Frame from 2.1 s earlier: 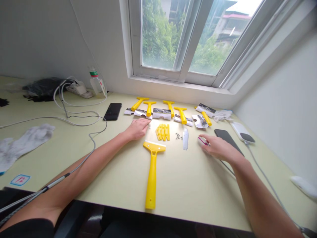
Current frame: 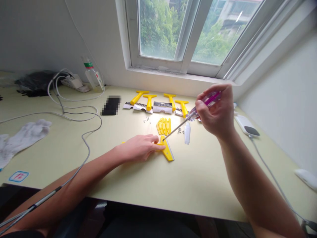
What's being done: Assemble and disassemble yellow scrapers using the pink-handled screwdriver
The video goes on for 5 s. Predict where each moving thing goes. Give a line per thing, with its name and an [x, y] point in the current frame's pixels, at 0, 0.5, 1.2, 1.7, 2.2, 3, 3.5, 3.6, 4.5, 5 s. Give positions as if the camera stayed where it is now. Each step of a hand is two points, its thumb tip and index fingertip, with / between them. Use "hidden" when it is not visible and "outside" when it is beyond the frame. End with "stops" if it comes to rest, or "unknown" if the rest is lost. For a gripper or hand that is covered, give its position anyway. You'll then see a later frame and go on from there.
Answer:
pink-handled screwdriver: [191, 116] [189, 116] [190, 120] [189, 119] [189, 120] [187, 118] [185, 119] [186, 120] [191, 121] [201, 124]
right hand: [197, 103]/[203, 92] [197, 100]/[201, 88] [201, 99]/[199, 102] [191, 105]/[194, 100] [195, 100]/[202, 101] [195, 111]/[189, 95] [195, 101]/[198, 103] [195, 104]/[196, 103] [200, 112]/[201, 109] [210, 111]/[212, 108]

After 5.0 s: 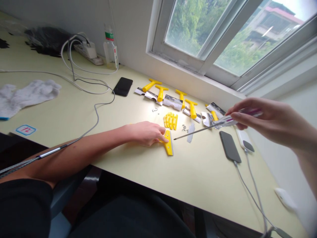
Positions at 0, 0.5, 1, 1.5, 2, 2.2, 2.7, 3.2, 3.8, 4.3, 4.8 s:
pink-handled screwdriver: [215, 126] [212, 131] [210, 134] [211, 133] [212, 133] [212, 133] [214, 134] [212, 132] [212, 132] [211, 133] [208, 147]
right hand: [230, 115]/[230, 113] [229, 125]/[228, 122] [231, 121]/[230, 117] [234, 126]/[225, 118] [233, 124]/[226, 113] [232, 120]/[226, 119] [233, 129]/[226, 107] [233, 119]/[224, 107] [229, 121]/[228, 121] [228, 123]/[223, 110] unknown

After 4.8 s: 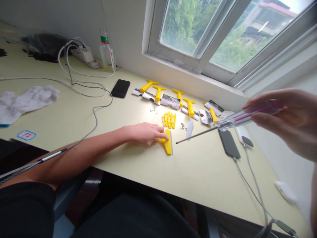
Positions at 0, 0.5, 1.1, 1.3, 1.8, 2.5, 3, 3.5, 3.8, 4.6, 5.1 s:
yellow scraper handle: [162, 138] [161, 136] [157, 124] [156, 123] [154, 122] [154, 120] [154, 122] stops
pink-handled screwdriver: [206, 143] [206, 149] [209, 148] stops
metal scraper blade: [171, 142] [171, 148] [172, 144] [171, 143] [170, 140] [170, 140] [172, 161] [173, 171] [174, 179] [174, 183] [174, 179]
yellow clamp plate: hidden [167, 148] [168, 144] [167, 144] [169, 138] [178, 123] stops
left hand: [156, 140]/[168, 141] [158, 139]/[168, 138] [153, 126]/[159, 123] [153, 125]/[157, 121] [152, 124]/[156, 120] [151, 123]/[155, 119] [151, 125]/[156, 120] [152, 125]/[161, 119] [152, 126]/[163, 118] stops

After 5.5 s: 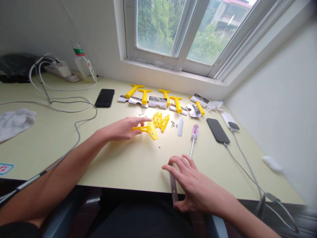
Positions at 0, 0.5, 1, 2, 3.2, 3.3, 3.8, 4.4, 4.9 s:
yellow scraper handle: [144, 129] [143, 129] [143, 129] [144, 130] [144, 129] [143, 130] [141, 126] [138, 120] [135, 116]
metal scraper blade: [174, 186] [173, 182] [171, 176] [174, 180] [180, 126] [180, 126] [184, 126] stops
small metal nut: [159, 147] [159, 147] [159, 147] [159, 147] [159, 147] [159, 147] [159, 147] [157, 139] [157, 135]
left hand: [141, 132]/[151, 121] [141, 131]/[151, 120] [142, 132]/[151, 121] [142, 133]/[151, 121] [142, 132]/[152, 120] [142, 132]/[152, 120] [139, 129]/[149, 116] [136, 124]/[144, 110] [133, 119]/[139, 106]
right hand: [178, 205]/[163, 170] [176, 200]/[163, 163] [175, 199]/[162, 164] [175, 200]/[163, 167] [177, 133]/[177, 121] [177, 133]/[177, 121] [177, 132]/[176, 125] [157, 137]/[157, 136] [154, 123]/[153, 128]

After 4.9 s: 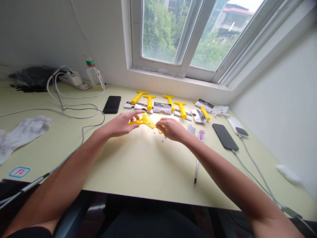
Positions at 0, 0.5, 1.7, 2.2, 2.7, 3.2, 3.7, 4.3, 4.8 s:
yellow scraper handle: [141, 122] [141, 119] [142, 121] [149, 125] [149, 126] [148, 122] [149, 122] [148, 122] [151, 126]
left hand: [140, 124]/[145, 111] [140, 123]/[144, 109] [141, 123]/[146, 112] [149, 130]/[154, 118] [150, 131]/[155, 119] [149, 127]/[152, 115] [149, 127]/[153, 115] [149, 127]/[153, 115] [151, 131]/[156, 120]
right hand: [160, 128]/[159, 133] [153, 151]/[153, 141] [153, 132]/[151, 131] [160, 129]/[159, 125] [159, 126]/[158, 125] [157, 124]/[157, 120] [157, 122]/[157, 117] [171, 115]/[168, 115] [181, 131]/[180, 129]

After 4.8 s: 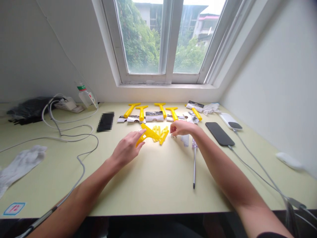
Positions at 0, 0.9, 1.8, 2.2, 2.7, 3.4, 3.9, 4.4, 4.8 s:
yellow scraper handle: [142, 138] [144, 141] [137, 143] [137, 143] [137, 143] [136, 143] [135, 142] [135, 142] [141, 128]
left hand: [143, 142]/[146, 130] [147, 146]/[150, 134] [145, 141]/[143, 134] [144, 141]/[143, 134] [144, 141]/[143, 134] [144, 141]/[143, 133] [143, 138]/[140, 132] [142, 136]/[134, 137] [137, 131]/[137, 132]
right hand: [174, 136]/[172, 134] [149, 132]/[147, 130] [176, 134]/[174, 134] [172, 133]/[169, 133] [170, 134]/[168, 134] [177, 135]/[176, 133] [165, 136]/[164, 133] [149, 135]/[153, 139] [140, 136]/[143, 133]

